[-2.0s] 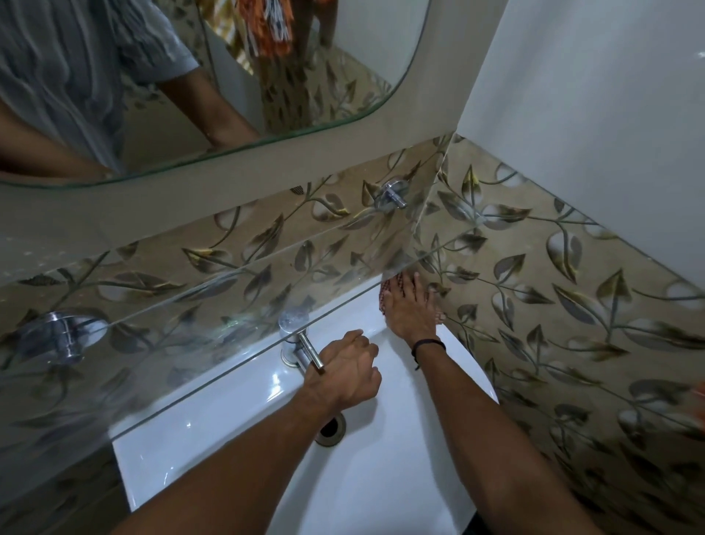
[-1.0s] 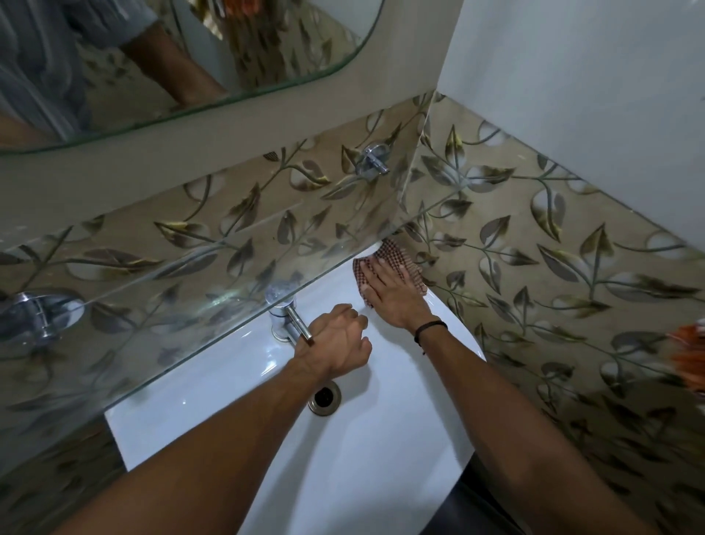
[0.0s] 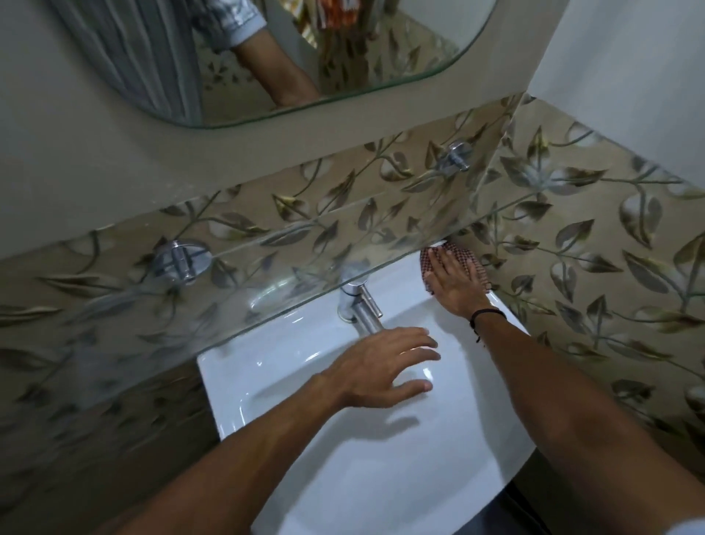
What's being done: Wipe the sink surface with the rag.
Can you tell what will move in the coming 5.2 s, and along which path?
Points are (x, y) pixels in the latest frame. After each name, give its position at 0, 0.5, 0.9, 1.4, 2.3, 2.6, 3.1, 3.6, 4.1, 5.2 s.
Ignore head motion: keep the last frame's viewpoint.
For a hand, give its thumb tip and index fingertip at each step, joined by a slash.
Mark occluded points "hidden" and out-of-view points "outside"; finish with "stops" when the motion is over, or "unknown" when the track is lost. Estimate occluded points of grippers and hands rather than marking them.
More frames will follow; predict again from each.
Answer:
red checkered rag: (455, 266) (453, 265) (453, 265) (426, 278) (403, 285) (403, 295) (399, 309) (401, 285) (408, 282) (422, 277)
left hand: (429, 381)/(432, 354) (326, 353)/(327, 336) (325, 356)/(325, 340) (323, 354)/(323, 340) (323, 350)/(323, 338) (324, 350)/(324, 338) (319, 347)/(324, 337) stops
right hand: (433, 274)/(434, 251) (433, 274)/(433, 251) (430, 272)/(433, 255) (400, 287)/(406, 272) (373, 313)/(368, 286) (372, 334)/(371, 298) (357, 327)/(375, 303) (371, 309)/(363, 291) (373, 300)/(357, 294) (400, 297)/(388, 280)

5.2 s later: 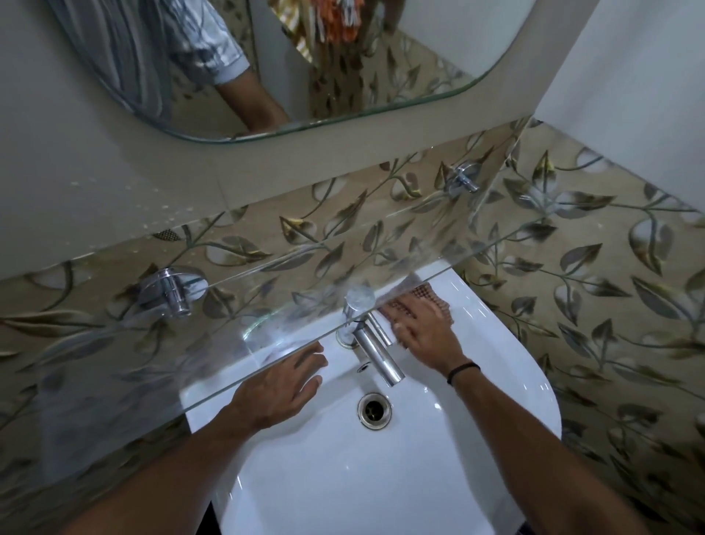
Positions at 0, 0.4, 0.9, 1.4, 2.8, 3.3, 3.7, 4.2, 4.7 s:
red checkered rag: (424, 299) (453, 293) (430, 337) (377, 359) (369, 343) (374, 373) (372, 384) (366, 370) (388, 367)
right hand: (401, 320)/(388, 302) (424, 297)/(429, 291) (440, 323)/(429, 307) (381, 389)/(360, 354) (360, 356)/(373, 349) (356, 332)/(363, 348) (378, 342)/(385, 353) (363, 332)/(365, 337) (383, 387)/(399, 358)

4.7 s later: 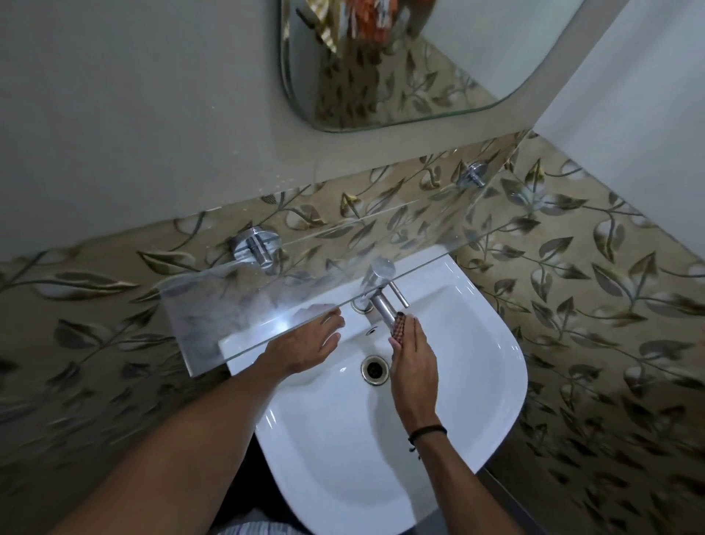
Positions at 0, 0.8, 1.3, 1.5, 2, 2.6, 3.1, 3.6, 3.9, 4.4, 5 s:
red checkered rag: (399, 328) (397, 297) (366, 273) (387, 284) (369, 259) (399, 260) (384, 273) (393, 320) (383, 320) (419, 335) (410, 311)
right hand: (395, 343)/(408, 321) (396, 264)/(371, 277) (368, 260)/(364, 266) (352, 263)/(363, 278) (366, 332)/(367, 340) (369, 283)/(358, 271) (403, 320)/(401, 279) (394, 282)/(404, 290) (385, 286)/(382, 311) (436, 313)/(437, 329) (423, 320)/(420, 319)

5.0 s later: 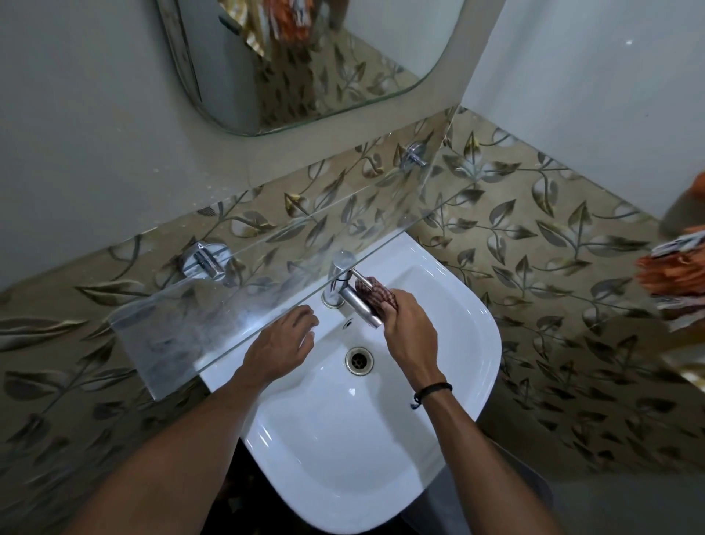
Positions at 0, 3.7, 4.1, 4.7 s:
red checkered rag: (377, 297) hidden (308, 364) (283, 387)

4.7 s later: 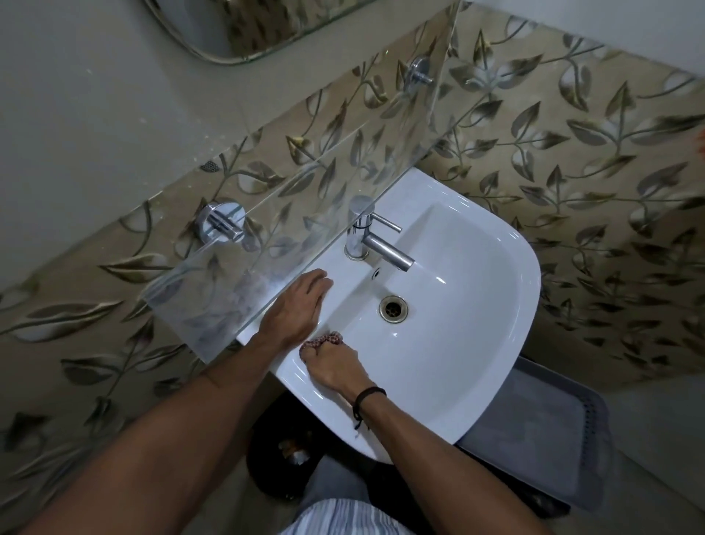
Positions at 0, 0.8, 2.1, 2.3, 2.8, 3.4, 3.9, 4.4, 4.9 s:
red checkered rag: (324, 342) (364, 333) (362, 343) (350, 364) (347, 359) (365, 355) (402, 357) (422, 363) (413, 381)
right hand: (318, 349)/(316, 366) (343, 342)/(356, 325) (343, 362)/(344, 334) (334, 384)/(323, 358) (330, 377)/(319, 361) (339, 370)/(335, 351) (372, 382)/(373, 360) (401, 396)/(403, 387) (392, 405)/(390, 392)

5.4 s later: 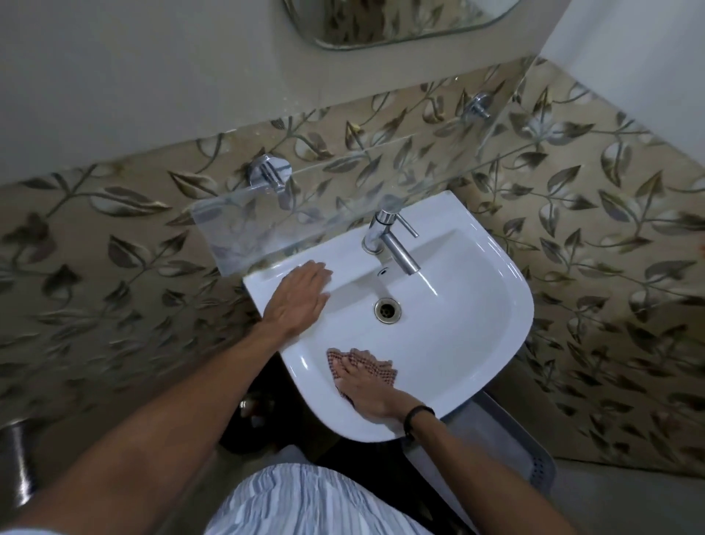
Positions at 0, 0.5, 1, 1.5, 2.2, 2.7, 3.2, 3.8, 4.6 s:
red checkered rag: (362, 367) (394, 359) (426, 326) (437, 330) (369, 341) (429, 290) (450, 268) (463, 285) (476, 291)
left hand: (325, 293)/(325, 275) (322, 306)/(315, 285) (320, 308)/(314, 291) stops
right hand: (351, 383)/(345, 378) (376, 381)/(370, 365) (402, 354)/(400, 331) (429, 359)/(425, 350) (371, 375)/(373, 373) (409, 319)/(407, 298) (448, 300)/(446, 293) (468, 320)/(464, 310) (478, 333)/(479, 322)

